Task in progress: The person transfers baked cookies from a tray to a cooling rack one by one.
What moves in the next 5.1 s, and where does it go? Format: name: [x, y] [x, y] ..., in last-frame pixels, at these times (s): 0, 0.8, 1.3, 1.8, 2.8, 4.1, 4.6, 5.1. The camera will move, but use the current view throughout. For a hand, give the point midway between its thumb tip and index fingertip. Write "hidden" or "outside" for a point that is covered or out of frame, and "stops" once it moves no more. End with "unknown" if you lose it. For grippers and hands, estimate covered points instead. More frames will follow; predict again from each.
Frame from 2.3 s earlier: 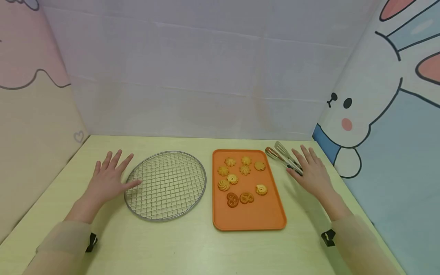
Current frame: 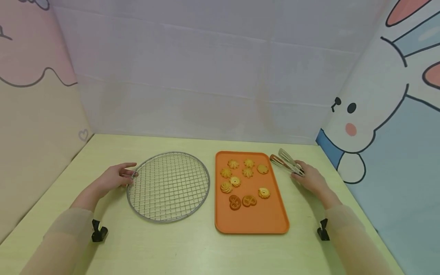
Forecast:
metal tongs: [296, 167] [302, 165] [302, 165] [298, 171] [278, 191] [267, 194] stops
right hand: [292, 167] [293, 165] [293, 165] [289, 171] [269, 194] [260, 197] stops

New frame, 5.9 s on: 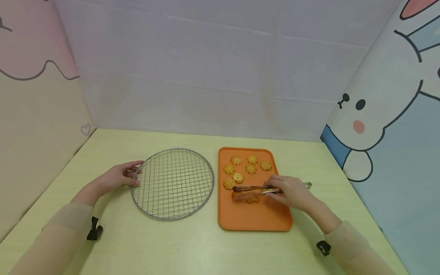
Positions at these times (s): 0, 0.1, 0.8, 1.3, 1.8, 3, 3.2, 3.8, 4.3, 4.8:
metal tongs: [271, 190] [271, 190] [270, 185] [270, 183] [268, 179] [236, 162] [229, 160] [218, 156] [213, 155] [213, 156]
brown pretzel-shaped cookie: [239, 192] [239, 192] [238, 187] [238, 184] [235, 180] [202, 162] [196, 160] [186, 156] [187, 155] [189, 155]
right hand: [264, 193] [264, 192] [263, 188] [263, 186] [262, 182] [230, 163] [223, 162] [210, 158] [207, 157] [206, 156]

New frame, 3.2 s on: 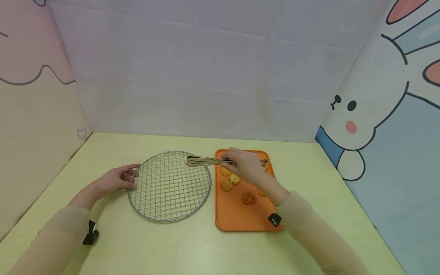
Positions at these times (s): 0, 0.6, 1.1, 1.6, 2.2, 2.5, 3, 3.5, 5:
metal tongs: [225, 161] [214, 158] [210, 157] [210, 158] [209, 159] [209, 161] [214, 157] [224, 155] [281, 162]
brown pretzel-shaped cookie: [192, 162] [182, 158] [183, 157] [186, 157] [188, 161] [192, 166] stops
right hand: [219, 164] [207, 160] [204, 159] [203, 158] [204, 162] [203, 164] [208, 159] [218, 157] [271, 165]

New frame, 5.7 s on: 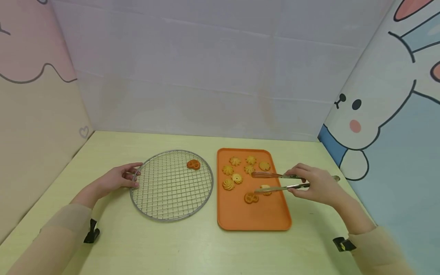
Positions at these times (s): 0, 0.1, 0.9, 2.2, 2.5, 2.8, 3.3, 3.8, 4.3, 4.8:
metal tongs: [296, 182] [294, 184] [286, 191] [285, 191] [285, 188] [280, 182] [268, 175] [254, 170] [241, 168] [233, 168]
golden pretzel-shaped cookie: [252, 198] [252, 198] [252, 198] [249, 198] [247, 195] [242, 189] [230, 182] [215, 176] [205, 171] [202, 173]
right hand: [287, 184] [285, 186] [278, 193] [278, 194] [277, 191] [272, 186] [261, 178] [246, 173] [234, 170] [227, 171]

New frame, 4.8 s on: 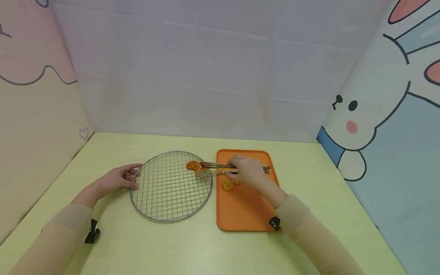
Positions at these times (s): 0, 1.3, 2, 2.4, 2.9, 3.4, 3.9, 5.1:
metal tongs: [232, 169] [237, 167] [258, 165] [277, 167] [291, 172] [300, 177] [306, 183] [302, 188]
right hand: [226, 171] [229, 171] [250, 168] [267, 170] [282, 174] [289, 179] [295, 185] [292, 191]

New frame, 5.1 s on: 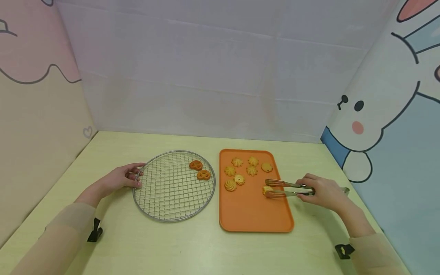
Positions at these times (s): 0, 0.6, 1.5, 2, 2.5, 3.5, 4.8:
metal tongs: [306, 189] [306, 189] [306, 189] [305, 185] [298, 180] [268, 171] [231, 183]
round yellow swirl cookie: [268, 191] [269, 190] [270, 188] [269, 184] [260, 180] [229, 169] [199, 194]
right hand: [296, 192] [296, 192] [296, 192] [296, 189] [289, 184] [259, 173] [224, 188]

